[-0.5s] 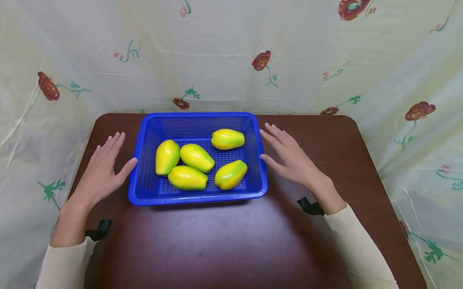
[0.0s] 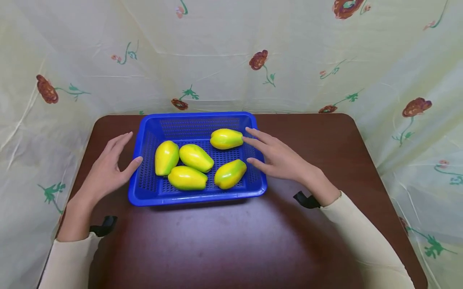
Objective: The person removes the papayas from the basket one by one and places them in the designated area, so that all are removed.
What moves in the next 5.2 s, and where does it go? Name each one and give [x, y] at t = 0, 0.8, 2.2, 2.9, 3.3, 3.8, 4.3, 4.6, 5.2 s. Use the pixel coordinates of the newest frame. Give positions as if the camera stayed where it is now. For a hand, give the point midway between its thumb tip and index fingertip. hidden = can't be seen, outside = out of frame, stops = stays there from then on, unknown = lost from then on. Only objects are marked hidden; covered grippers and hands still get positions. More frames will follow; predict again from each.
yellow-green papaya: [230, 174] [230, 174] [228, 178] [222, 176] [219, 175] [219, 173] [218, 172] [222, 168] [226, 167]
left hand: [133, 147] [136, 148] [139, 155] stops
right hand: [245, 152] [224, 164] [219, 180] [217, 176] [213, 176] [213, 175] [212, 173] [215, 169] [220, 167]

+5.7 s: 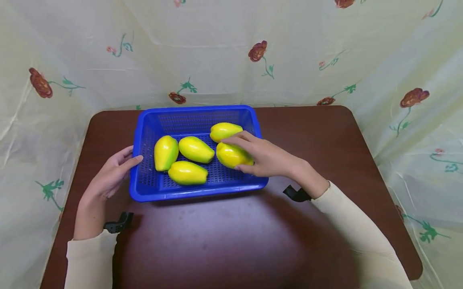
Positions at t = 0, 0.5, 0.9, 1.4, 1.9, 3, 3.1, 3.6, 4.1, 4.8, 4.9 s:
yellow-green papaya: [234, 155] [243, 146] [255, 140] [275, 132] [278, 130] [273, 141] stops
right hand: [227, 156] [240, 146] [255, 137] [275, 129] [279, 129] [269, 137] [270, 137] [270, 139] [270, 140] [273, 138] [274, 138]

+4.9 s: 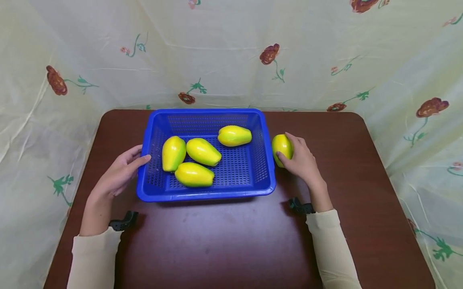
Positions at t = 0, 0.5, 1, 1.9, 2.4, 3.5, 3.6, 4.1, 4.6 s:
right hand: [282, 143] [283, 140] [284, 140] [271, 134] [262, 133] [246, 132] [245, 131] [237, 129] [229, 132]

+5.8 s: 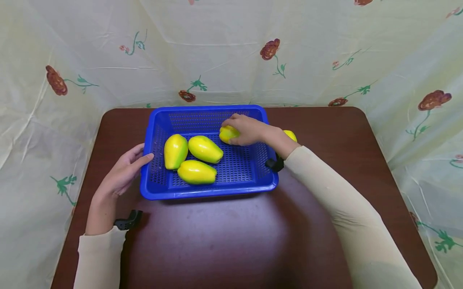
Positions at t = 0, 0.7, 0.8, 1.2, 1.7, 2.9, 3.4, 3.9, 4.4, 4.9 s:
yellow-green papaya: [231, 134] [222, 138] [222, 138] [221, 141] [222, 139] [234, 138] [249, 135] [261, 134] [280, 131] [297, 135]
right hand: [223, 134] [218, 139] [217, 138] [216, 139] [216, 138] [228, 137] [246, 132] [262, 130] [283, 128] [301, 131]

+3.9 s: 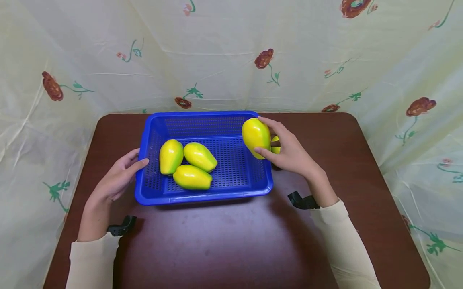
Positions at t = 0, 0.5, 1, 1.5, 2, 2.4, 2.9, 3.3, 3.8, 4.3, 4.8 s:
yellow-green papaya: [256, 138] [274, 136] [291, 139] [298, 144] [304, 148] stops
right hand: [256, 135] [278, 132] [295, 135] [303, 140] [309, 145] stops

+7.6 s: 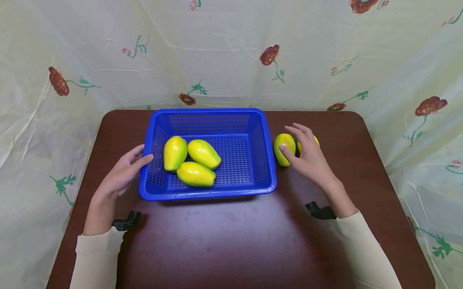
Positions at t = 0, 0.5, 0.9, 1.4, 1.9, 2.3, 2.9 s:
right hand: [283, 138] [267, 140] [253, 144] [240, 144] [225, 147] [213, 153] [204, 152]

